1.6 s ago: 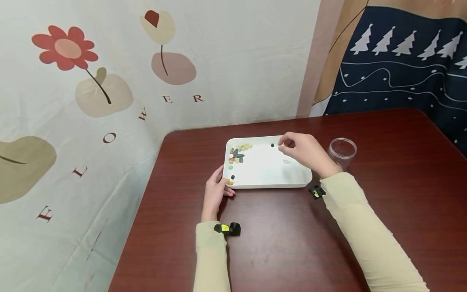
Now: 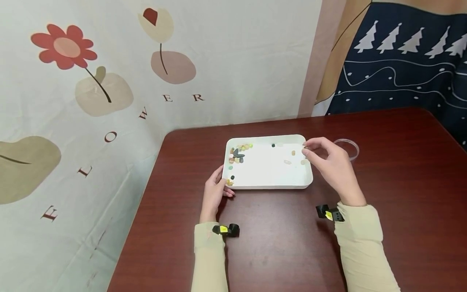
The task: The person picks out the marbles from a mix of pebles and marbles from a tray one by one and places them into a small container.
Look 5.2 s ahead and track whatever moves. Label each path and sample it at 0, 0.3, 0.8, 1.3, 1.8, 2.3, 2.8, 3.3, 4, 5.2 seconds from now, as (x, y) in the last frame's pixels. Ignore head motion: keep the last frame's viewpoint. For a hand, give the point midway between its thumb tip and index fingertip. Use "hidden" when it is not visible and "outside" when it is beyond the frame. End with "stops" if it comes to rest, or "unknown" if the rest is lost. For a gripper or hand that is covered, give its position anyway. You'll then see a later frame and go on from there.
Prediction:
pale translucent marble: (304, 148) (311, 146) (325, 142) (336, 140) (347, 140) (347, 141) (346, 143) (345, 144) (344, 145) hidden
right hand: (299, 148) (307, 145) (321, 141) (333, 139) (344, 138) (343, 139) stops

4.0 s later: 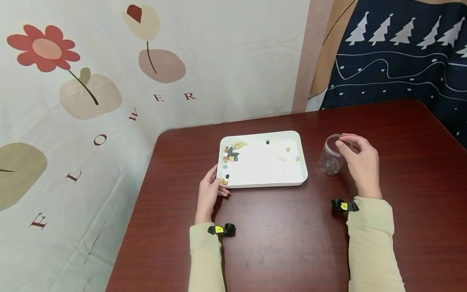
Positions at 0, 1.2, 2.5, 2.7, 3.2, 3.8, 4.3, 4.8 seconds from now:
right hand: (334, 139) (337, 138) (316, 137) (307, 139) (287, 146) (271, 145) (257, 141) (248, 138)

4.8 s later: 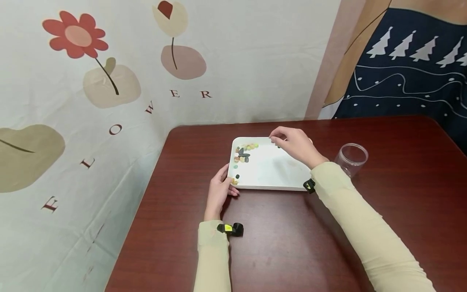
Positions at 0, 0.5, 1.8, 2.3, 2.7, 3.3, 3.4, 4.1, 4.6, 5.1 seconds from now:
yellow-green marble: (256, 146) (256, 146) (256, 146) (258, 147) (259, 147) (261, 150) (260, 150) (263, 152) (267, 155) (269, 157)
right hand: (265, 139) (259, 138) (249, 148) (251, 149) (253, 151) (255, 154) (255, 154) (256, 154) (260, 157) (261, 160)

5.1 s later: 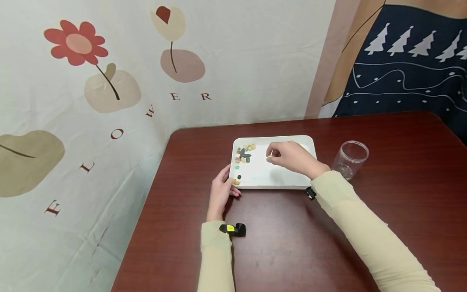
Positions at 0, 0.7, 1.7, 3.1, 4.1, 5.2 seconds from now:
yellow-green marble: (269, 157) (276, 160) (298, 158) (352, 142) (363, 140) (355, 145)
right hand: (262, 160) (268, 162) (290, 161) (345, 142) (357, 139) (349, 144)

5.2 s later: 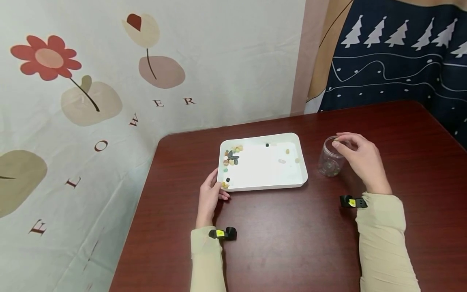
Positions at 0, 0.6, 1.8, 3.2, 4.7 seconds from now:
right hand: (330, 140) (330, 142) (332, 139) (332, 135) (265, 154)

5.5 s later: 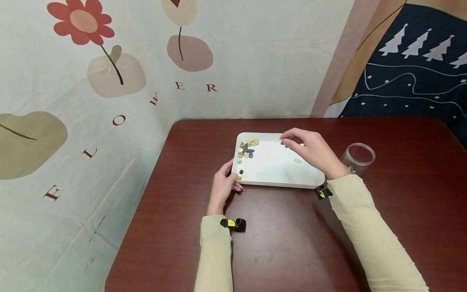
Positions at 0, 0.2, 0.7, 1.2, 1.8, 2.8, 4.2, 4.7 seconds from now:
pale yellow marble: (253, 143) (253, 143) (253, 143) (253, 143) (253, 143) (255, 145) (266, 149) (268, 148)
right hand: (276, 142) (273, 138) (268, 130) (259, 131) (252, 141) (247, 147) (259, 151) (261, 150)

